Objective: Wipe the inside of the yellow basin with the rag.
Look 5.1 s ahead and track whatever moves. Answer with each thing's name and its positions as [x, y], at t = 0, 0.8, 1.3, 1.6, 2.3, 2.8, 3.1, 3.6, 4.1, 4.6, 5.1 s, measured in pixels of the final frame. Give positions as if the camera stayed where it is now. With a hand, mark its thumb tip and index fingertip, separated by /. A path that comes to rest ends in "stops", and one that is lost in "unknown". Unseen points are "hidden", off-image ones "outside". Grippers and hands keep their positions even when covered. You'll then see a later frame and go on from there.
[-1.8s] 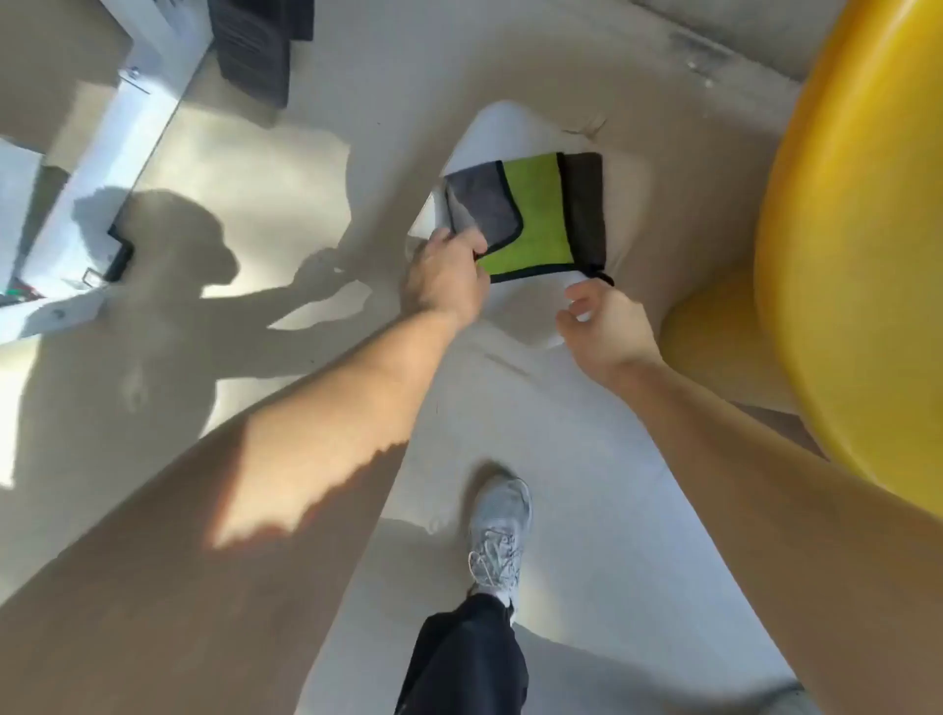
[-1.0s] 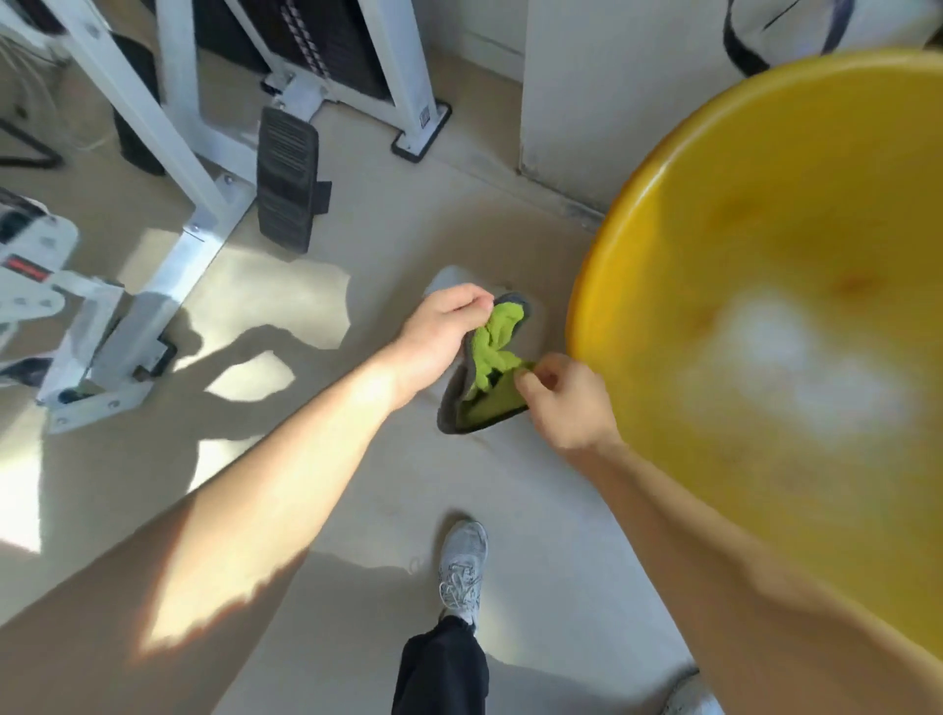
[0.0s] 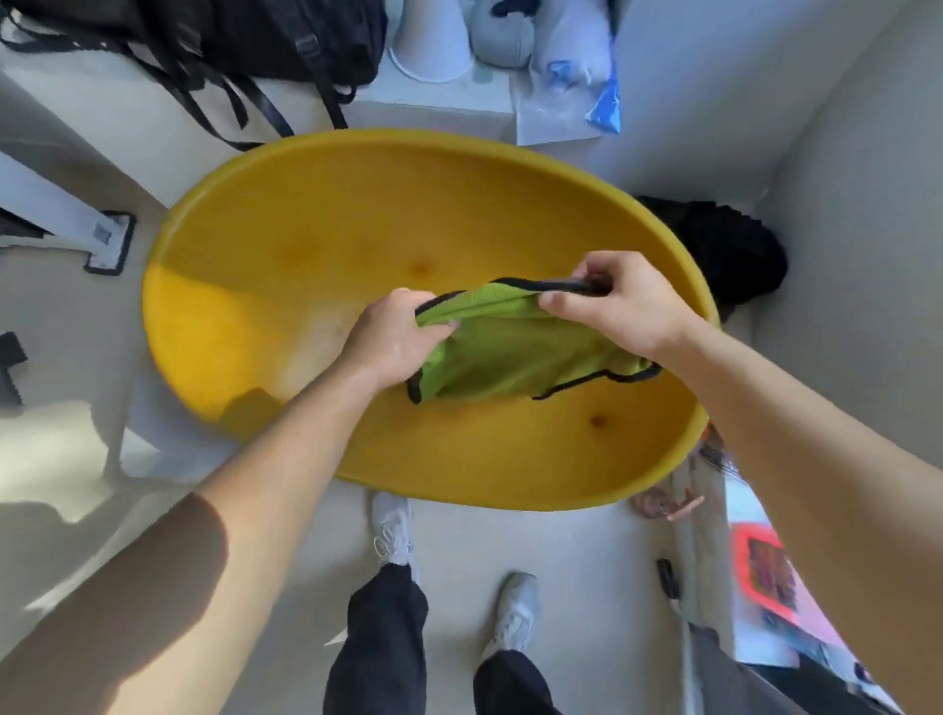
green and grey rag: [519, 342] [458, 373] [439, 363] [435, 346] [413, 338] [376, 360] [378, 370] [337, 333] [344, 323] [368, 378] [331, 338]
left hand: [455, 318]/[453, 328] [441, 410]/[443, 388] [419, 410]/[423, 383] [424, 385]/[425, 358] [381, 370]/[391, 340] [335, 398]/[356, 365] [358, 420]/[368, 386] [321, 378]/[316, 366] [325, 372]/[316, 354] [316, 383]/[310, 375] [217, 305]/[193, 263]
right hand: [537, 293]/[569, 304] [444, 406]/[457, 373] [436, 404]/[433, 366] [445, 370]/[433, 338] [411, 365]/[409, 330] [377, 399]/[367, 363] [398, 417]/[379, 384] [345, 375]/[328, 345] [349, 359]/[331, 329] [368, 366]/[363, 342] [289, 332]/[334, 300]

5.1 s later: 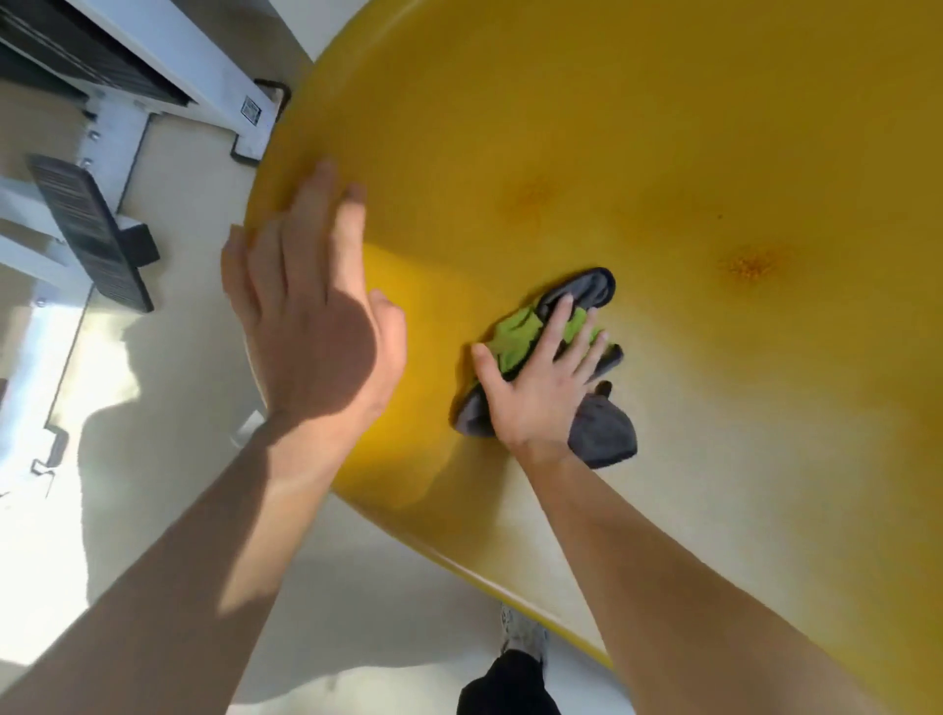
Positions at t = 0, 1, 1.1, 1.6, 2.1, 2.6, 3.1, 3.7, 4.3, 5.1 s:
green and grey rag: [545, 369] [566, 203] [560, 213] [380, 217] [439, 199] [586, 265] [666, 265] [762, 244] [786, 276] outside
left hand: [377, 299]/[347, 201] [297, 189]/[261, 146] [292, 190]/[260, 146] [231, 224]/[248, 211] [226, 227]/[246, 202] [469, 361]/[479, 271] [504, 395]/[490, 308] [504, 402]/[480, 320] [590, 433]/[583, 367] [668, 442]/[635, 373]
right hand: [477, 344]/[563, 296] [554, 228]/[555, 122] [522, 232]/[557, 141] [348, 204]/[400, 115] [424, 205]/[460, 105] [590, 269]/[543, 216] [667, 274]/[616, 250] [787, 241]/[739, 216] [802, 270]/[746, 237] outside

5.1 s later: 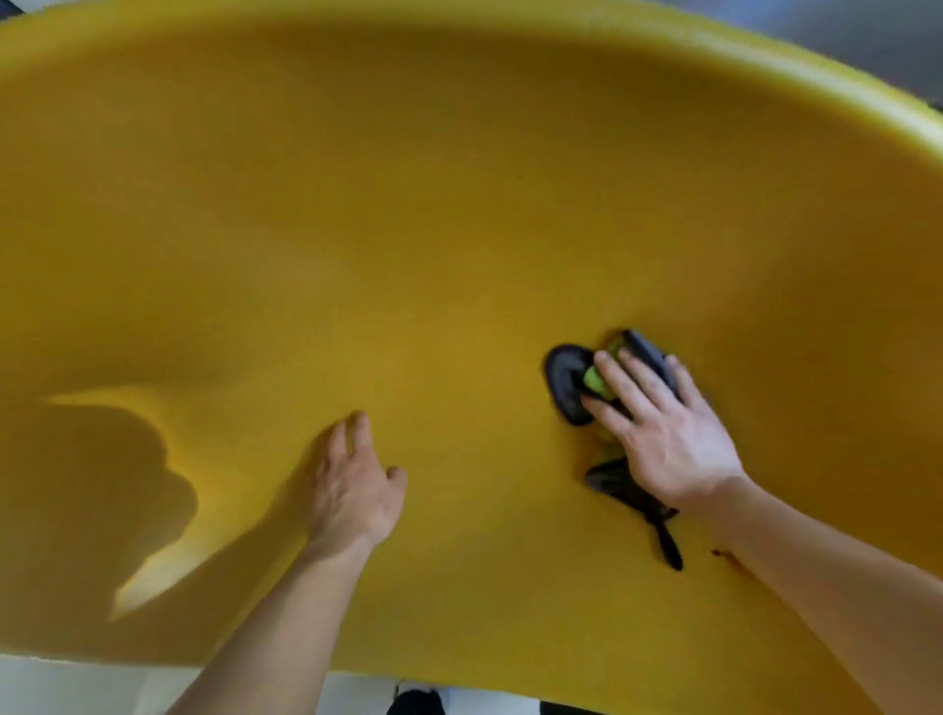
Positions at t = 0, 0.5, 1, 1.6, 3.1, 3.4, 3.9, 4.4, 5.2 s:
green and grey rag: [611, 413] [680, 467] [775, 475] [680, 589] [560, 435] [449, 404] [429, 537] [359, 365] [244, 415]
left hand: [395, 460]/[352, 409] [480, 513]/[450, 465] [548, 583]/[522, 525] [527, 598]/[506, 542] [416, 517]/[396, 461] [271, 554]/[252, 495] [276, 554]/[274, 502] [196, 495]/[208, 456] outside
right hand: [624, 424]/[594, 389] [681, 480]/[636, 438] [780, 505]/[739, 450] [683, 596]/[649, 552] [540, 463]/[553, 416] [426, 432]/[436, 384] [455, 559]/[412, 531] [328, 385]/[327, 331] [235, 452]/[247, 385]

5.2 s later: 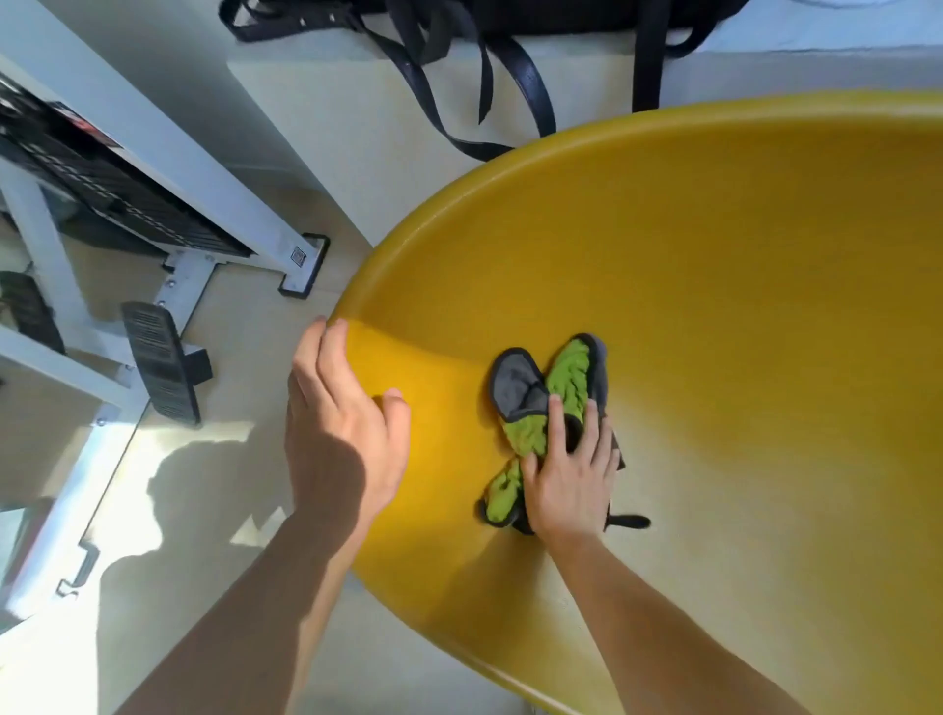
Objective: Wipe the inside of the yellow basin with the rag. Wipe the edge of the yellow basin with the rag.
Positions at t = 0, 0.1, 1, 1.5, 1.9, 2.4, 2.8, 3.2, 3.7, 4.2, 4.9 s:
green and grey rag: [548, 420] [542, 414] [475, 169] [370, 237] [654, 98] [879, 102] [791, 100] outside outside outside outside
left hand: [385, 388]/[333, 325] [389, 390]/[335, 328] [317, 316]/[335, 302] [315, 316]/[336, 307] [353, 296]/[348, 269] [476, 212]/[472, 159] [719, 164]/[713, 101] [897, 193]/[932, 71] outside outside outside
right hand: [529, 450]/[562, 395] [513, 440]/[549, 394] [469, 167]/[497, 145] [382, 246]/[396, 215] [640, 79]/[665, 79] [889, 103]/[914, 59] [810, 94]/[818, 58] outside outside outside outside

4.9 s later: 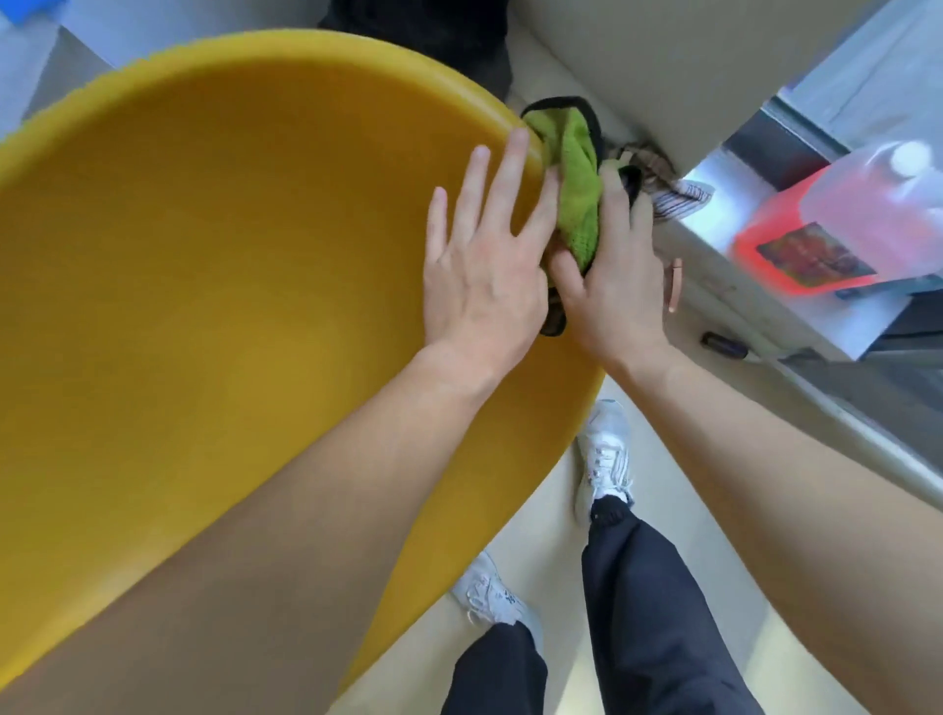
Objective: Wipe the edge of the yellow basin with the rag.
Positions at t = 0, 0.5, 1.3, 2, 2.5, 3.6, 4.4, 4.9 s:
green and grey rag: [575, 192] [609, 357] [493, 522] [483, 514] [436, 577] [346, 652] outside outside
left hand: [520, 255]/[552, 168] [566, 408]/[588, 365] [475, 562]/[507, 517] [461, 629]/[466, 626] [411, 574]/[453, 550] [313, 672]/[339, 675] outside outside
right hand: [554, 254]/[598, 168] [564, 390]/[611, 362] [491, 523]/[486, 535] [488, 504]/[530, 491] [481, 557]/[505, 564] [423, 607]/[415, 562] [264, 705]/[302, 630] outside/[300, 636]

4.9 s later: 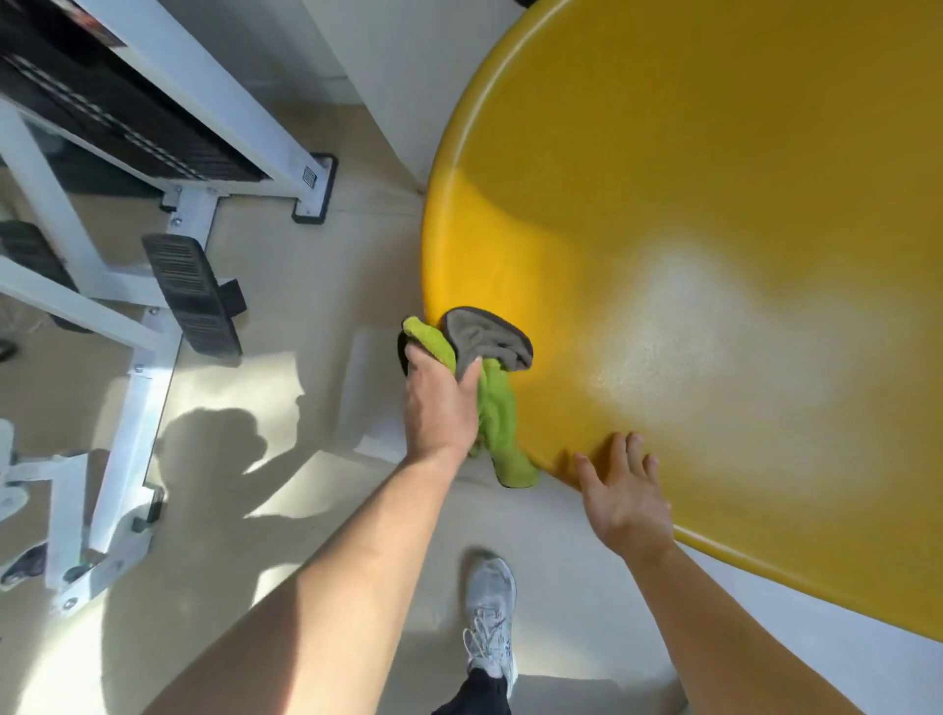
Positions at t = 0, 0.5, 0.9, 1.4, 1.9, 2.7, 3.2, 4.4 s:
green and grey rag: [479, 376] [467, 236] [534, 123] [476, 281] [623, 449] [557, 251] [768, 398] outside
left hand: [476, 356]/[429, 349] [482, 172]/[429, 139] [578, 45]/outside [471, 286]/[402, 213] [586, 393]/[556, 375] [516, 226]/[521, 211] [765, 463]/[770, 415] outside
right hand: [578, 452]/[611, 434] [573, 454]/[615, 427] [571, 456]/[618, 424] [580, 450]/[613, 424] [753, 493]/[756, 458] [666, 388]/[660, 353] [897, 399]/[888, 371] outside

